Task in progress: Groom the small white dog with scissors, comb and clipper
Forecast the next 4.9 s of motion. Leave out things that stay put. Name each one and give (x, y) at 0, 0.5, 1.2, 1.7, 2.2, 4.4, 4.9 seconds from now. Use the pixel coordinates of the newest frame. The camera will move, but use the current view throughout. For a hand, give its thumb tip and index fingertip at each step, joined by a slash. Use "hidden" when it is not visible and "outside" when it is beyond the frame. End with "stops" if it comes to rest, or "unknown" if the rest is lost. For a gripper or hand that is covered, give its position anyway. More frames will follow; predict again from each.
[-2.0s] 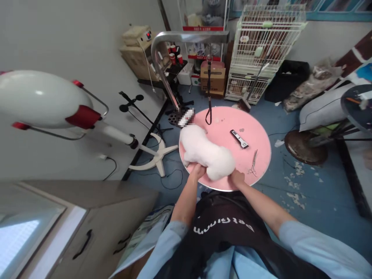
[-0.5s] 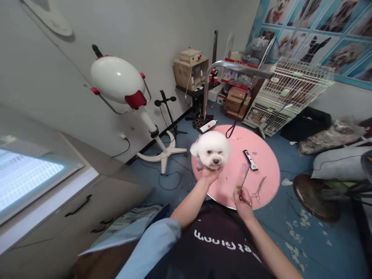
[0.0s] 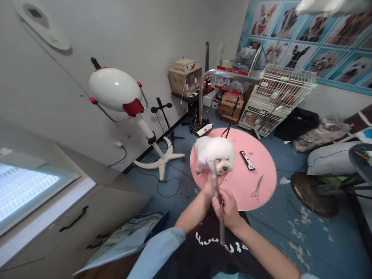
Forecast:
small white dog: (214, 155) (214, 153) (209, 148) (210, 148) (204, 150) (213, 150) (213, 148)
metal grooming comb: (216, 184) (224, 189) (232, 176) (238, 163) (225, 177) (230, 165) (229, 162)
straight thinning scissors: (222, 221) (231, 217) (239, 186) (249, 170) (234, 182) (237, 173) (237, 170)
left hand: (213, 161)/(217, 158) (212, 159)/(216, 157) (207, 155)/(210, 155) (209, 157)/(213, 156) (197, 155)/(201, 155) (213, 154)/(212, 154) (211, 152)/(211, 152)
right hand: (216, 197)/(213, 194) (224, 197)/(220, 195) (224, 181)/(223, 184) (229, 164)/(227, 168) (219, 180)/(221, 182) (220, 165)/(218, 168) (221, 164)/(219, 166)

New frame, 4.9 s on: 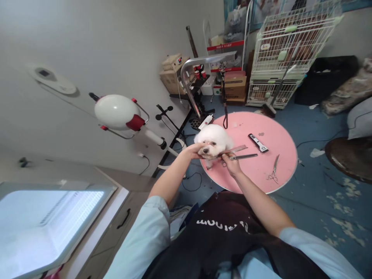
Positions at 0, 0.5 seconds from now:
metal grooming comb: (231, 151) (222, 160)

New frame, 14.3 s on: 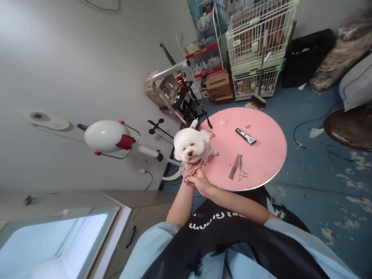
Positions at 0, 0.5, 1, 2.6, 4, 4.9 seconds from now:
curved silver scissors: (196, 169) (194, 169) (204, 174) hidden hidden (207, 164)
right hand: (184, 177)/(191, 172) (185, 176)/(191, 170) (197, 177)/(201, 172) unknown

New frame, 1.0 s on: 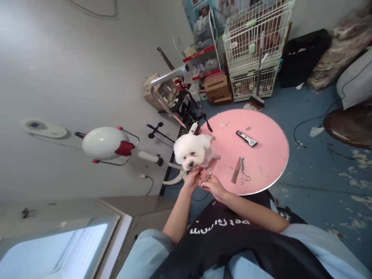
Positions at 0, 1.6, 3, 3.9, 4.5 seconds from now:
small white dog: (194, 151) (195, 148) (201, 151) stops
curved silver scissors: (206, 179) hidden hidden (209, 168) (204, 170)
left hand: (202, 165)/(202, 166) (192, 157)/(192, 158) (190, 162)/(186, 162) unknown

